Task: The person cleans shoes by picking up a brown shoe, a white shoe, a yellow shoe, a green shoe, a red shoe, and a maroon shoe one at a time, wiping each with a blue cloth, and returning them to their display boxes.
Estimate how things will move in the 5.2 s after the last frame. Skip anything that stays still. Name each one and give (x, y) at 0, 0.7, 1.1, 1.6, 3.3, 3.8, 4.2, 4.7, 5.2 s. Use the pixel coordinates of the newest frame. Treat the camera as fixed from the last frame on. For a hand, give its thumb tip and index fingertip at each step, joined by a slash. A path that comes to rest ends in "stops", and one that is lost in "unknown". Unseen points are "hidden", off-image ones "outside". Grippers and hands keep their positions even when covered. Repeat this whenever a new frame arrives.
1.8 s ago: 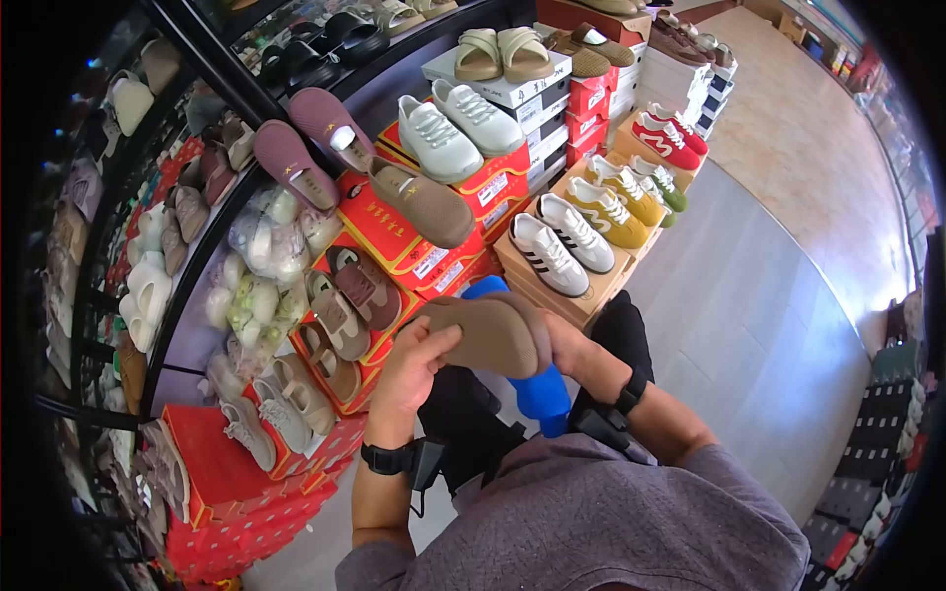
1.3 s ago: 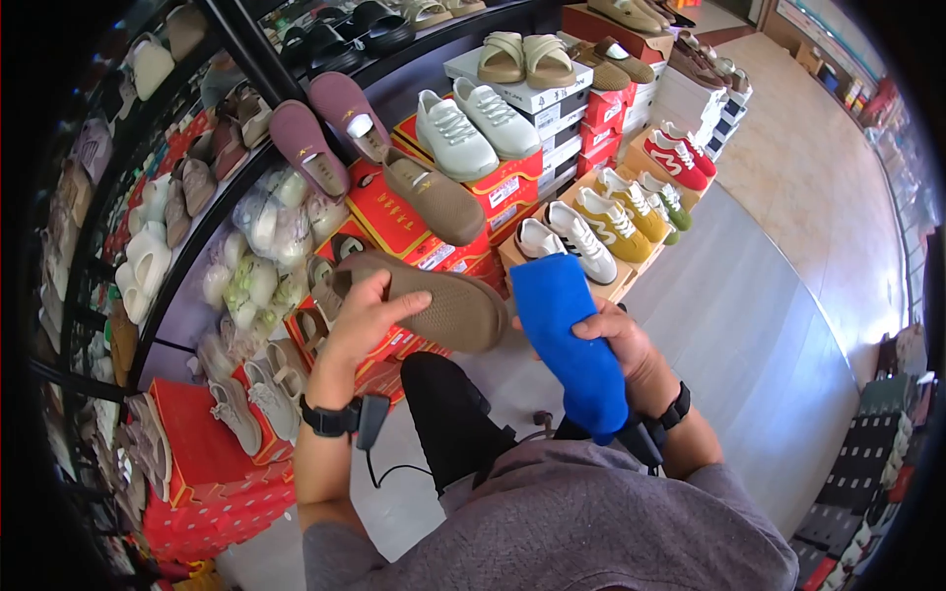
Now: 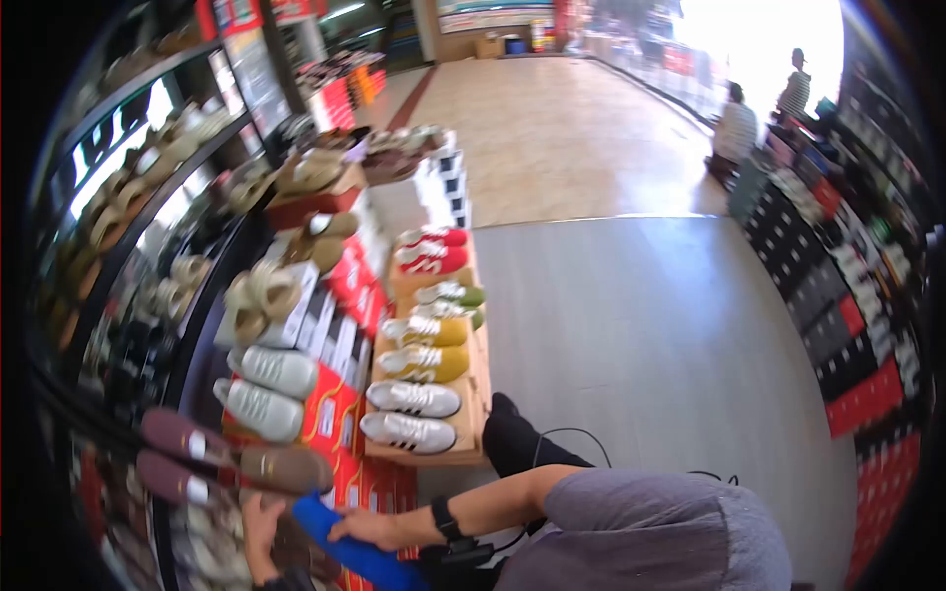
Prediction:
brown slip-on shoe: (293, 544) (287, 475) (275, 466) (267, 461) hidden (397, 525) (411, 533) (385, 520) (383, 513)
blue cloth: (352, 547) (352, 495) (330, 481) (314, 475) hidden (357, 485) (381, 527) (415, 466) (392, 512)
left hand: (281, 506)/(272, 495) (271, 464)/(246, 454) (284, 458)/(261, 443) (284, 461)/(268, 465) unknown
right hand: (328, 535)/(320, 527) (343, 497)/(330, 486) (331, 488)/(322, 484) (321, 490)/(310, 480) unknown

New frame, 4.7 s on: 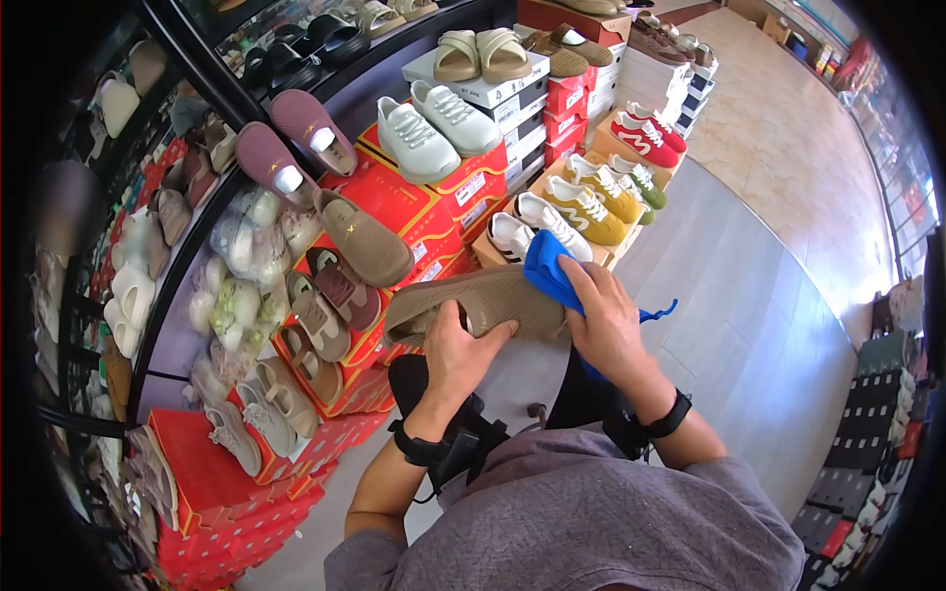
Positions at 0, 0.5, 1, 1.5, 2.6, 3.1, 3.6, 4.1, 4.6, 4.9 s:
brown slip-on shoe: (480, 306) (481, 298) (483, 304) (496, 316) (459, 291) (464, 291) (497, 337) (523, 339) (501, 298) (453, 229)
blue cloth: (559, 275) (502, 300) (524, 269) (512, 271) (518, 388) (536, 369) (550, 339) (559, 334) (611, 324) (588, 327)
left hand: (511, 325)/(473, 303) (514, 312)/(491, 292) (488, 315)/(483, 296) (471, 308)/(483, 298) (412, 291)/(444, 264) (428, 299)/(456, 273) (454, 328)/(489, 287) (498, 343)/(510, 314) (507, 312)/(500, 283) (475, 239)/(461, 218)
right hand: (575, 312)/(563, 264) (520, 323)/(491, 295) (550, 302)/(523, 269) (531, 299)/(511, 272) (507, 341)/(493, 337) (526, 330)/(513, 340) (540, 311)/(536, 296) (540, 326)/(537, 284) (625, 309)/(601, 271) (603, 302)/(577, 274)

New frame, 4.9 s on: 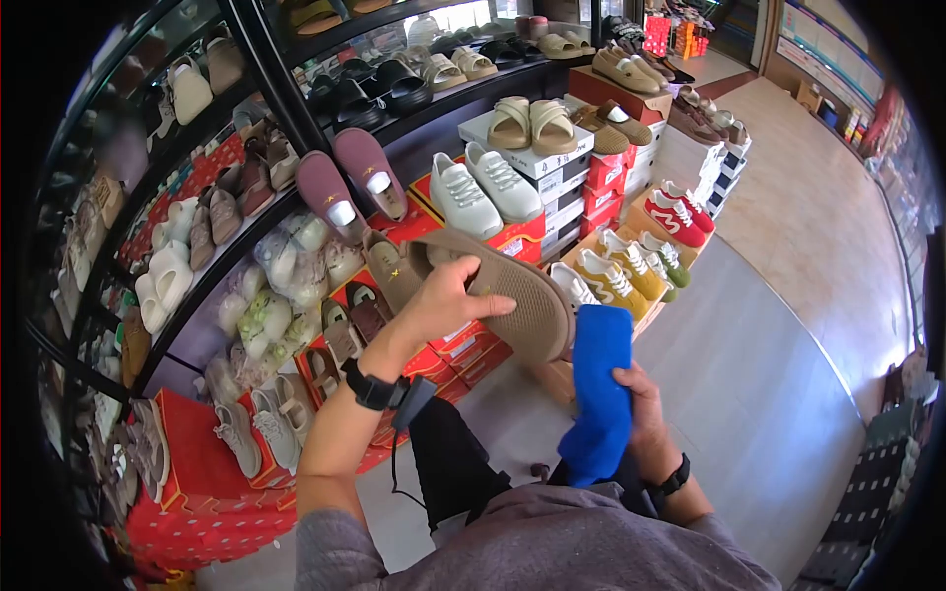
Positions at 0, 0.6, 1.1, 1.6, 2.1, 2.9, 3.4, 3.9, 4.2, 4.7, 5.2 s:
brown slip-on shoe: (492, 291) (451, 248) (439, 252) (446, 249) stops
blue cloth: (599, 392) (496, 332) (474, 327) (501, 345) (623, 414) (629, 412) (636, 381) (657, 338) (664, 335) (619, 298) (529, 256)
left hand: (511, 303)/(501, 283) (463, 247)/(449, 238) (451, 249)/(436, 243) (451, 245)/(435, 212) (479, 421)/(474, 402) (479, 409)/(474, 400) (488, 382)/(482, 384) (508, 378)/(501, 376) (517, 381)/(507, 376) (502, 229)/(498, 229) (464, 177)/(444, 165)
right hand: (615, 371)/(595, 344) (507, 303)/(503, 297) (483, 296)/(476, 296) (508, 314)/(500, 312) (632, 382)/(617, 388) (628, 387)/(613, 398) (630, 357)/(616, 374) (649, 315)/(642, 328) (656, 310)/(649, 319) (619, 277)/(600, 280) (526, 233)/(512, 240)

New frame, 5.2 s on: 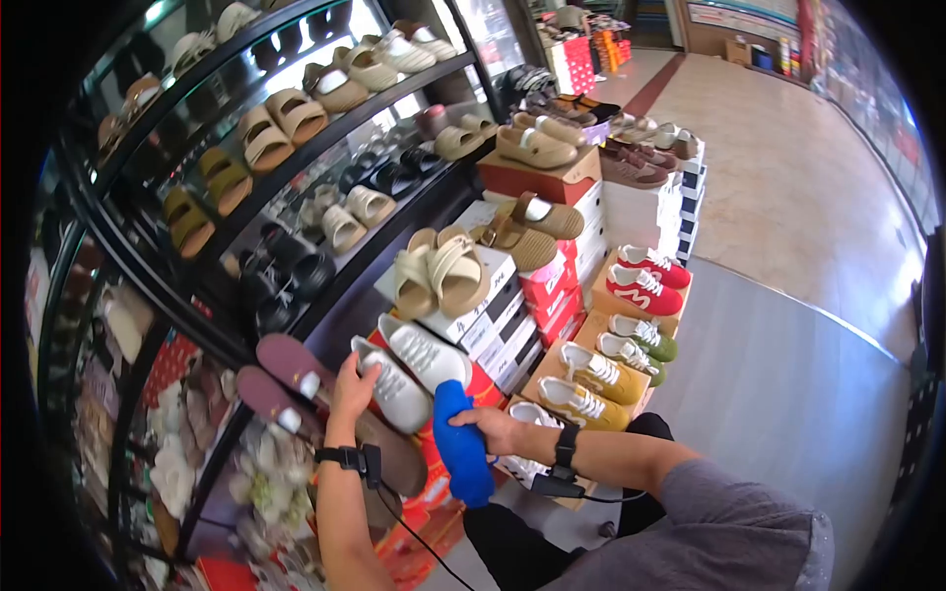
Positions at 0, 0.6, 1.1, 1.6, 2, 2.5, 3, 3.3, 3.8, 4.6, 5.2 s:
blue cloth: (461, 442) (434, 439) (556, 458) (585, 442) (599, 443) (560, 471) (587, 407) (545, 441) (555, 443) (558, 510) (583, 517)
white knit sneaker: (392, 386) (373, 379) (510, 458) (579, 488) (558, 500) (528, 480) (539, 453) (536, 461) (532, 464) (482, 443) (500, 443)
left hand: (379, 368)/(360, 354) (374, 373)/(361, 367) (496, 448)/(482, 431) (572, 510)/(569, 493) (574, 528)/(565, 517) (550, 500)/(540, 501) (525, 468)/(536, 453) (504, 472)/(533, 446) (484, 476)/(518, 453) (455, 467)/(468, 441) (468, 472)/(482, 446)
right hand: (450, 422)/(442, 426) (426, 419)/(421, 415) (549, 439)/(524, 448) (597, 461)/(578, 475) (575, 453)/(576, 429) (584, 481)/(550, 463) (596, 429)/(591, 391) (564, 458)/(538, 435) (573, 455)/(543, 434) (574, 518)/(546, 502) (553, 488)/(541, 502)

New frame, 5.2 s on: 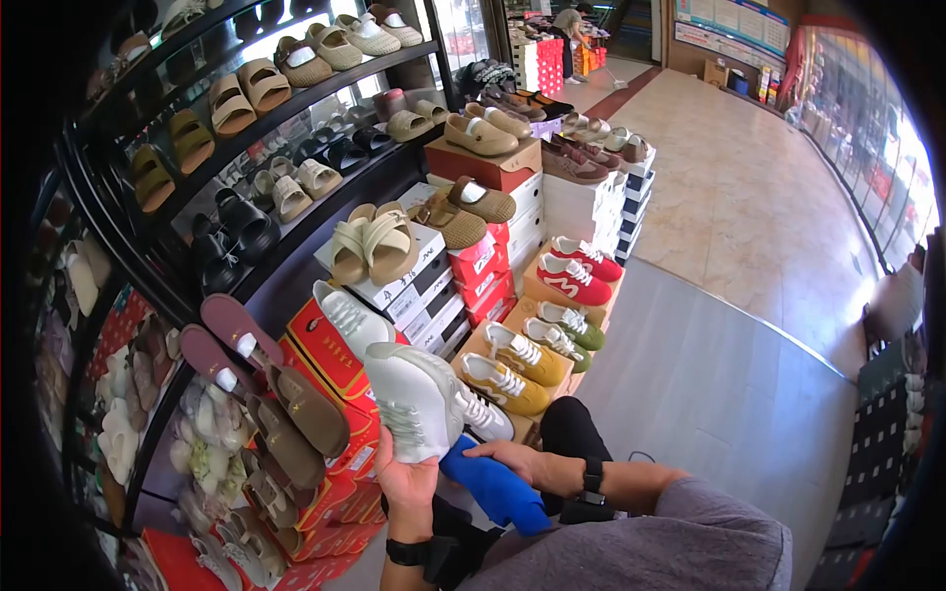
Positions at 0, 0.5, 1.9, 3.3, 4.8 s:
blue cloth: (495, 485) (504, 433) (473, 406) (398, 426) (371, 411)
white knit sneaker: (414, 402) (438, 447) (427, 426) (318, 373) (321, 351)
left hand: (380, 425)/(395, 402) (386, 446)/(414, 417) (404, 433)/(421, 418) (329, 352)/(318, 342) (321, 329)/(312, 319)
right hand: (465, 453)/(455, 467) (482, 411)/(476, 397) (490, 428)/(476, 398) (383, 395)/(379, 386) (354, 383)/(355, 378)

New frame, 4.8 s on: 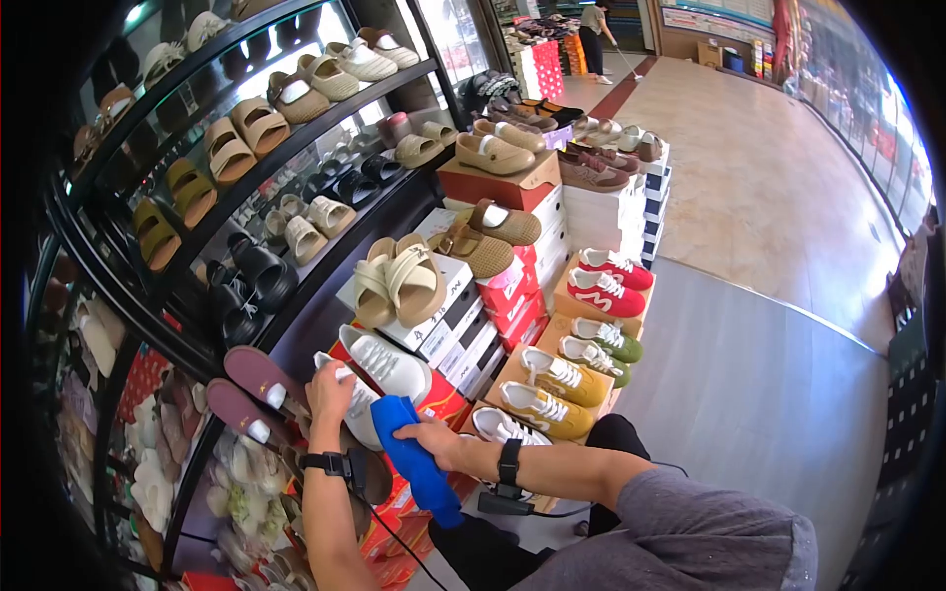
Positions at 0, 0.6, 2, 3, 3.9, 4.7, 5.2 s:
blue cloth: (414, 458) (453, 440) (512, 483) (560, 488) (556, 469) (497, 479) (579, 473)
white knit sneaker: (386, 363) (386, 363) (418, 419) (453, 479) (541, 515) (557, 515) (492, 483)
left hand: (352, 377)/(341, 366) (353, 352)/(342, 343) (436, 472)/(404, 441) (444, 503)/(408, 474) (537, 549)/(516, 513) (557, 535)/(531, 507) (513, 505)/(478, 490)
right hand: (393, 432)/(394, 425) (441, 414)/(435, 407) (507, 486)/(492, 449) (555, 475)/(525, 464) (550, 470)/(528, 480) (516, 477)/(478, 472) (590, 486)/(569, 466)

